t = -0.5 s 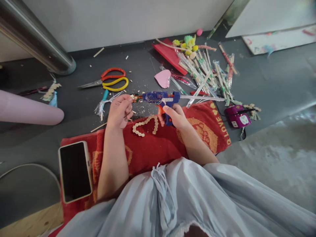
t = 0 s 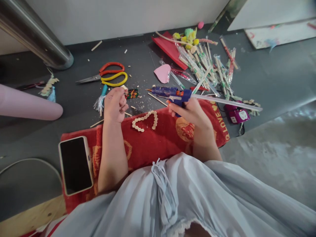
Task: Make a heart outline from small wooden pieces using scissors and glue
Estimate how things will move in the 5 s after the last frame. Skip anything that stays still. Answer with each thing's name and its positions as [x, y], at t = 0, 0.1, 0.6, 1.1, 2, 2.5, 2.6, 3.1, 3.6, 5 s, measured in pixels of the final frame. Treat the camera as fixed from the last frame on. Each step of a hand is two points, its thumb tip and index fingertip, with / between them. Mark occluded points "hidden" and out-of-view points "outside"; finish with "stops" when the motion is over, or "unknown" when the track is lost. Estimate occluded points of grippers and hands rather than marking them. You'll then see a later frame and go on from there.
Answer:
blue hot glue gun: [171, 94] [177, 98] [181, 108] [179, 109] [173, 114] stops
small cluster of wooden pieces: [124, 88] [124, 88] [121, 87] [117, 86] [115, 86] [115, 86] [115, 87] [122, 88] [128, 93] [131, 94]
tiny wooden stick piece: [130, 76] [130, 76] [130, 76] [130, 76] [130, 76] [124, 71] [124, 72] [94, 82] [109, 91] [116, 93]
left hand: [126, 87]/[123, 91] [124, 88]/[124, 91] [124, 85]/[122, 89] [118, 84]/[119, 88] [115, 85]/[117, 89] [115, 86]/[117, 90] [115, 86]/[117, 89] [124, 88]/[120, 95] [130, 92]/[125, 99] [134, 92]/[127, 99]
right hand: [168, 105]/[168, 108] [173, 106]/[174, 105] [190, 114]/[185, 105] [186, 105]/[179, 107] [134, 75]/[133, 77] [132, 74]/[132, 76] [132, 74]/[132, 77] [129, 84]/[131, 84] [134, 92]/[135, 94] [132, 94]/[134, 96]

